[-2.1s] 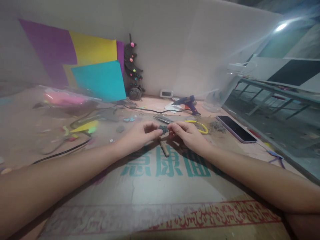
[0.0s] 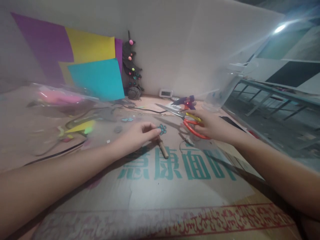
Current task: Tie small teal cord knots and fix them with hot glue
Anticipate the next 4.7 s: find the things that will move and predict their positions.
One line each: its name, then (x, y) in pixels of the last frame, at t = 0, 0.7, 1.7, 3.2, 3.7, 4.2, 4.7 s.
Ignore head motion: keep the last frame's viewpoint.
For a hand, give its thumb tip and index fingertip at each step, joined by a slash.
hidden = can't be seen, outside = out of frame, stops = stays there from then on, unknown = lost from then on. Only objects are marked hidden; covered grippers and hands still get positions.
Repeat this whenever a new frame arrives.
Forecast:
scissors with red and yellow handles: (183, 116) (185, 129) (186, 130) (185, 130) (185, 130) (187, 131) (189, 127)
right hand: (194, 126)/(185, 112) (184, 139)/(184, 126) (182, 140)/(183, 127) (184, 138)/(184, 127) (184, 138)/(184, 128) (183, 139)/(183, 129) (185, 137)/(185, 124)

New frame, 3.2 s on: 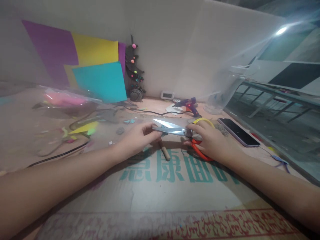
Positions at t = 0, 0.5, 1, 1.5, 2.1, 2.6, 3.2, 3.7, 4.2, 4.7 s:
scissors with red and yellow handles: (187, 133) (187, 132) (188, 133) (191, 129) (193, 127) (196, 125) (192, 125) (190, 126) (190, 125) (193, 127)
dark teal flower-shaped knot: (163, 131) (163, 132) (163, 130) (163, 127) (164, 128) (165, 130) (165, 136) (117, 136) (118, 134) (119, 132)
thin twine cord: (183, 147) (183, 147) (183, 147) (183, 147) (183, 147) (183, 147) (183, 147) (183, 147) (183, 147) (184, 137)
left hand: (161, 133)/(160, 135) (162, 132)/(160, 134) (163, 131)/(158, 137) (162, 129)/(157, 136) (162, 131)/(158, 133) (163, 130)/(159, 134) (163, 135)/(160, 139) (115, 131)/(110, 133) (126, 121)/(125, 123) (183, 151)/(183, 156)
right hand: (186, 140)/(186, 130) (186, 140)/(186, 131) (185, 141)/(185, 131) (186, 139)/(187, 126) (188, 135)/(189, 124) (189, 131)/(190, 121) (186, 132)/(186, 120) (185, 134)/(185, 121) (185, 133)/(186, 120) (186, 132)/(187, 119)

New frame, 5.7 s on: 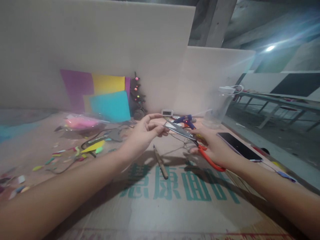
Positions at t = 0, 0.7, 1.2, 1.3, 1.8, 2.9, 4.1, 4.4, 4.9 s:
scissors with red and yellow handles: (194, 139) (193, 142) (192, 142) (193, 143) (193, 142) (193, 145) (192, 148) (192, 148) (196, 141)
thin twine cord: (179, 139) (180, 143) (180, 142) (180, 143) (180, 142) (179, 142) (178, 141) (178, 141) (171, 145)
left hand: (166, 125)/(163, 117) (171, 133)/(168, 122) (169, 132)/(170, 122) (168, 132)/(170, 122) (168, 130)/(166, 120) (168, 131)/(167, 120) (166, 133)/(168, 119) (166, 133)/(168, 120) (165, 132)/(166, 121)
right hand: (189, 151)/(186, 134) (187, 152)/(185, 137) (188, 153)/(186, 139) (188, 153)/(186, 140) (189, 151)/(185, 139) (189, 154)/(187, 145) (187, 160)/(185, 151) (188, 160)/(184, 151) (190, 151)/(189, 142)

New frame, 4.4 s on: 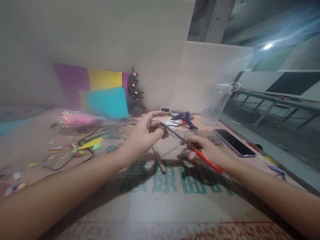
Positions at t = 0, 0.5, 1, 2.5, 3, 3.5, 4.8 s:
scissors with red and yellow handles: (189, 144) (193, 137) (186, 146) hidden hidden hidden (192, 138)
small bright teal piece: (126, 137) (126, 137) (126, 137) (126, 137) hidden hidden (150, 140)
thin twine cord: (176, 137) (169, 142) stops
left hand: (164, 129)/(166, 116) (163, 128)/(164, 117) (159, 121)/(162, 134) (131, 131)/(134, 131) (132, 136)/(134, 137) (138, 129)/(138, 130) (151, 140)/(153, 138)
right hand: (185, 156)/(182, 147) (188, 146)/(186, 139) (183, 159)/(183, 144) unknown

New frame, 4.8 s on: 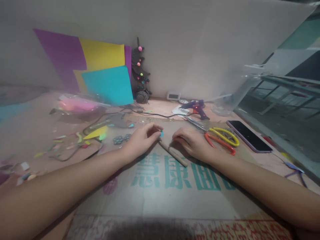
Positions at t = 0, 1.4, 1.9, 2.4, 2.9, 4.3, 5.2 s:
small bright teal piece: (162, 134) (167, 136) stops
blue hot glue gun: (194, 107) (194, 107) (194, 107) (194, 107) (195, 106) (196, 139) (194, 140)
left hand: (161, 133)/(162, 130) (166, 137)/(166, 138) (166, 137)/(164, 143) (164, 135)/(162, 141) (164, 136)/(162, 140) (162, 135)/(160, 140) (162, 138)/(160, 142)
right hand: (175, 138)/(172, 139) (171, 135)/(170, 140) (170, 136)/(171, 139) (194, 111)/(197, 116) (200, 114)/(198, 109) (186, 146)/(189, 144) (185, 146)/(189, 145)

